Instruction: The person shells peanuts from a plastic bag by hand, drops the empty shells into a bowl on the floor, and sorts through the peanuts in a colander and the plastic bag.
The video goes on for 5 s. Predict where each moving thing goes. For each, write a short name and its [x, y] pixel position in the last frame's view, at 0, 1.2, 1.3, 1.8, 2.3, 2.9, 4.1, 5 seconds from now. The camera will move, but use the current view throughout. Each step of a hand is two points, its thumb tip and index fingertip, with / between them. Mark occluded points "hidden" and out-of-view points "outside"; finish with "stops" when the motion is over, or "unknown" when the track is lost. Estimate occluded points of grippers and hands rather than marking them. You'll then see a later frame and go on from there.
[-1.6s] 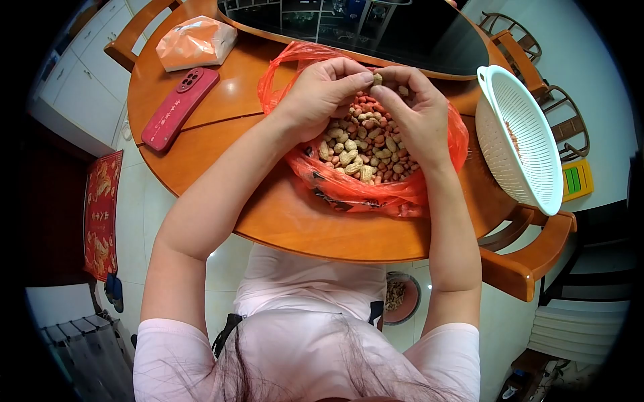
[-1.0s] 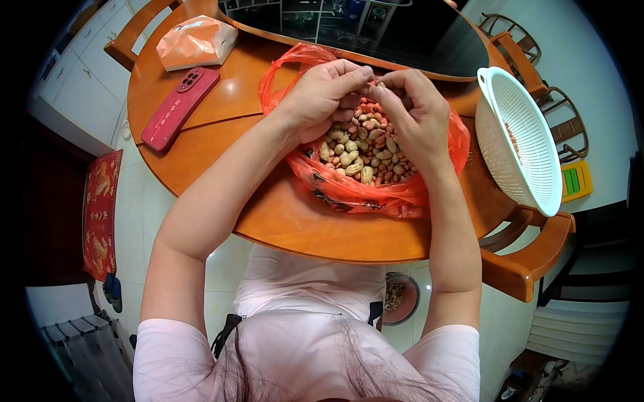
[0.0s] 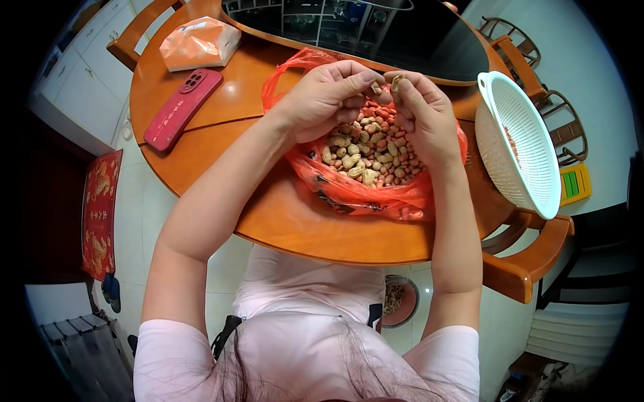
left hand: [368, 72]/[380, 81] [356, 104]/[352, 100] [340, 100]/[338, 93] [345, 108]/[342, 99] [359, 98]/[357, 94] [370, 83]/[365, 97] [372, 80]/[378, 95] [374, 77]/[375, 97]
right hand: [400, 85]/[389, 79] [381, 112]/[380, 104] [373, 114]/[372, 105] [378, 108]/[378, 100] [380, 125]/[381, 116] [380, 93]/[373, 82] [378, 96]/[381, 90] [381, 98]/[388, 82]

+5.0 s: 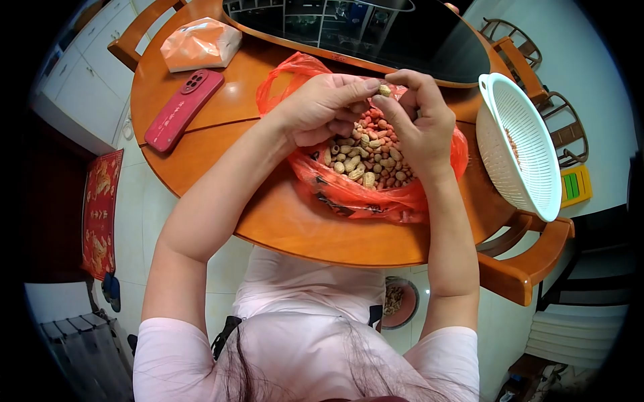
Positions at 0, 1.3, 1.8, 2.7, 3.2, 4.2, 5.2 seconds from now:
peanut pod: [384, 90] [382, 98] [383, 100] [386, 101] [383, 97] [384, 91] [374, 72]
left hand: [375, 80]/[376, 99] [373, 105]/[372, 92] [375, 105]/[374, 94] [380, 108]/[377, 103] [375, 103]/[372, 94] [376, 86]/[380, 92] [362, 68]/[375, 77]
right hand: [382, 100]/[389, 84] [389, 101]/[382, 93] [388, 103]/[385, 96] [396, 104]/[389, 98] [390, 102]/[383, 93] [393, 88]/[381, 83] [422, 76]/[411, 75]

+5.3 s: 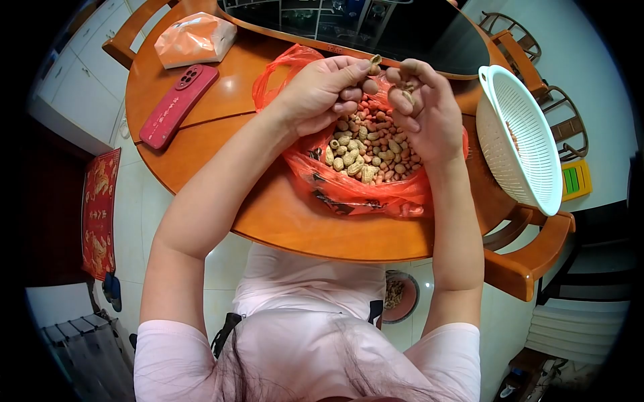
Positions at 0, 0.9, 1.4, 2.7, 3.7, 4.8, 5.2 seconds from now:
red plastic bag of peanuts: [366, 148] [366, 148] [366, 148] [369, 131] [368, 136] stops
peanut pod: [374, 65] [383, 85] [367, 101] hidden hidden hidden hidden
left hand: [364, 60]/[375, 72] [375, 70]/[383, 88] [344, 41]/[389, 84] [314, 87]/[327, 71] [361, 89]/[367, 79] [376, 65]/[386, 81] [371, 64]/[377, 83]
right hand: [416, 67]/[406, 65] [393, 74]/[387, 69] [383, 75]/[382, 75] [409, 80]/[411, 74] [378, 96]/[378, 85] [389, 77]/[383, 71] [378, 81]/[376, 70]

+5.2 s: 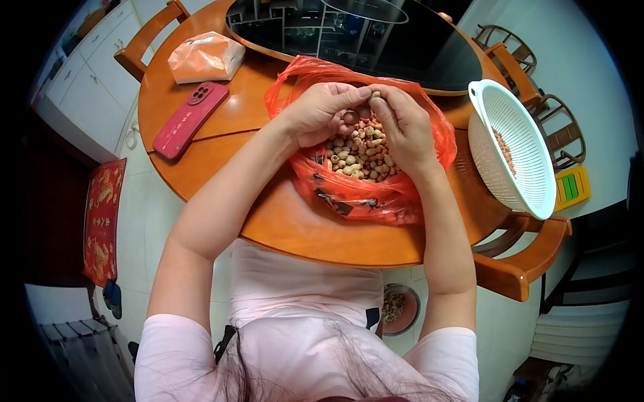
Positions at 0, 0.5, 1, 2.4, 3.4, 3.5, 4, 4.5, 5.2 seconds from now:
handful of empty peanut shells: hidden hidden hidden [391, 113] hidden hidden [497, 142] [496, 138] [509, 123]
left hand: [367, 86]/[373, 103] [363, 77]/[370, 118] [372, 85]/[379, 110] [375, 107]/[382, 83] [359, 110]/[356, 103] [360, 116]/[357, 107] [368, 121]/[370, 116] [356, 107]/[355, 109] [356, 110]/[354, 111]
right hand: [373, 102]/[371, 92] [373, 103]/[381, 104] [377, 102]/[373, 99] [414, 80]/[382, 92] [546, 111]/[529, 107] [548, 109]/[534, 106] [521, 137]/[520, 137] [490, 147]/[487, 133] [503, 116]/[502, 122]

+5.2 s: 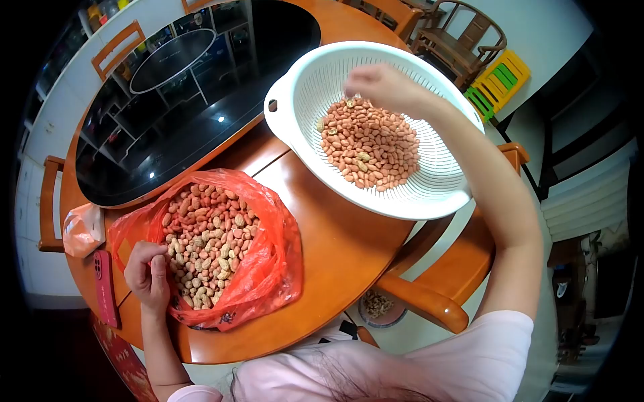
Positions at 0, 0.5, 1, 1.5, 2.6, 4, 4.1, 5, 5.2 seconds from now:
handful of empty peanut shells: [354, 96] [375, 87] [397, 77] [420, 68] [412, 72] [361, 121] hidden hidden hidden
left hand: [159, 254]/[163, 250] [162, 256]/[164, 252] [163, 257]/[166, 254] [163, 259]/[167, 255] [166, 256]/[171, 252] [172, 258]/[173, 253] [175, 256]/[175, 251] [193, 265]/[183, 263] [192, 266]/[182, 263]
right hand: [344, 89]/[351, 96] [331, 121]/[340, 120] [351, 101]/[356, 95] [422, 45]/[409, 56] [403, 49]/[398, 63] [355, 127]/[359, 120] [355, 126]/[363, 121] [317, 126]/[320, 117] [330, 89]/[330, 89]

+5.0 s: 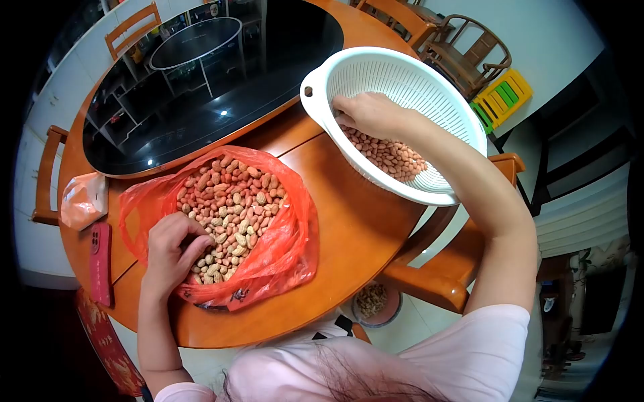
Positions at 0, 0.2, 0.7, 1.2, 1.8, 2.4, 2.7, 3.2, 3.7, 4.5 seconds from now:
red plastic bag of peanuts: [231, 226] [231, 226] [231, 226] [231, 226] [231, 226] [218, 224] [213, 235] [223, 242] [214, 242] [205, 250]
handful of empty peanut shells: hidden hidden [522, 266] [369, 299] stops
left hand: [208, 239]/[198, 236] [208, 240]/[196, 236] [207, 236]/[204, 234] [192, 218]/[192, 210] [187, 219]/[190, 215] [154, 211]/[160, 195] [188, 247]/[173, 210] [205, 264]/[198, 222] [194, 259]/[185, 213] [173, 221]/[172, 209]
right hand: [341, 119]/[342, 111] [357, 87]/[356, 87] [534, 252]/[531, 251] [407, 297]/[394, 297] [360, 331]/[359, 329] [205, 175]/[201, 167] [214, 226]/[197, 184] [242, 250]/[206, 202] [227, 228]/[211, 196] [200, 218]/[194, 206]

